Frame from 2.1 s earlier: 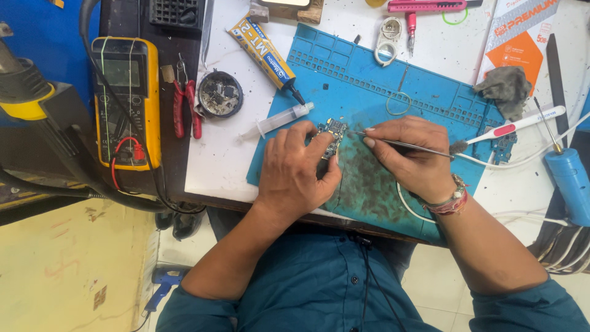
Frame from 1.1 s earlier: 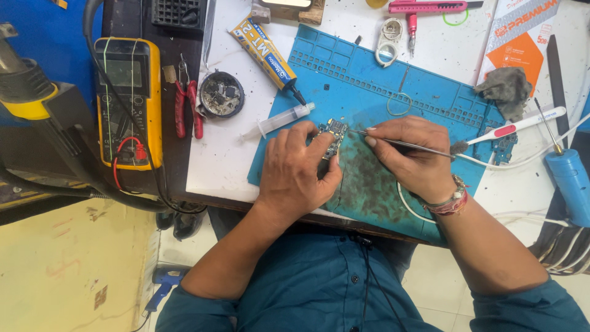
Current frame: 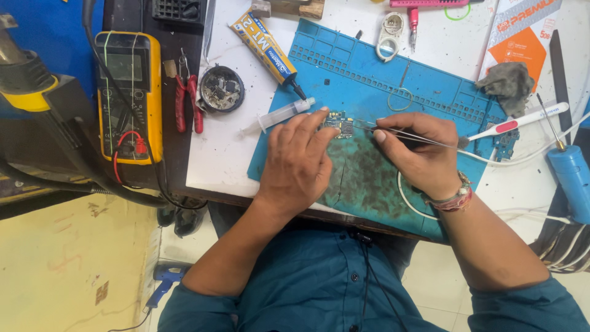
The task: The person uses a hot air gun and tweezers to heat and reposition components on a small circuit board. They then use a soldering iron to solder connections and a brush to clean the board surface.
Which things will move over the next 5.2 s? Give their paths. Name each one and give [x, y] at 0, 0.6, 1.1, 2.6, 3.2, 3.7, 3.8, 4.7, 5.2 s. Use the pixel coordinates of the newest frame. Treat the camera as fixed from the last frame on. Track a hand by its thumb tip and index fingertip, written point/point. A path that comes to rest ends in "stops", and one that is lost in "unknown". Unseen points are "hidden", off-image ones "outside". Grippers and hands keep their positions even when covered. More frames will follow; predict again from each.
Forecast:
small circuit board: [336, 124] [335, 125] [334, 125] [346, 138] [346, 138] [346, 138] [346, 138] [349, 133] [350, 132]
metal tweezers: [410, 136] [409, 146] [410, 146] [431, 113] stops
black corded soldering iron: hidden hidden hidden hidden [392, 159] [436, 171] [434, 166] [426, 184] [425, 183]
left hand: [324, 152]/[333, 128] [329, 158]/[333, 137] [329, 157]/[333, 138] outside/[87, 16] [390, 256]/[405, 233] [374, 206]/[376, 195] [360, 187]/[360, 176] [344, 173]/[344, 151] [344, 174]/[345, 148]
right hand: [380, 134]/[381, 124] [375, 145]/[377, 138] [374, 146]/[374, 139] [429, 112]/[436, 108] [380, 159]/[401, 138] [419, 162]/[424, 146] [417, 155]/[423, 139] [390, 170]/[397, 165] [390, 169]/[398, 163]

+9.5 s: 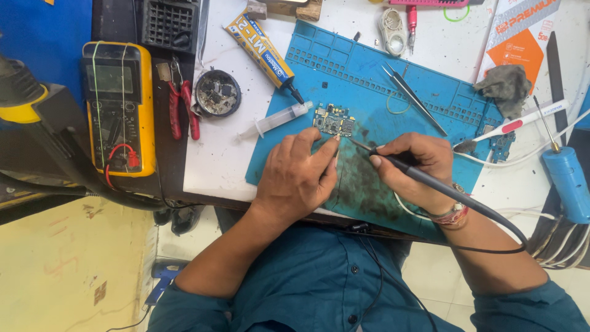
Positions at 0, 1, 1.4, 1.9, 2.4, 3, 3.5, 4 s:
left hand: [333, 163]/[335, 139] [334, 154]/[325, 116] stops

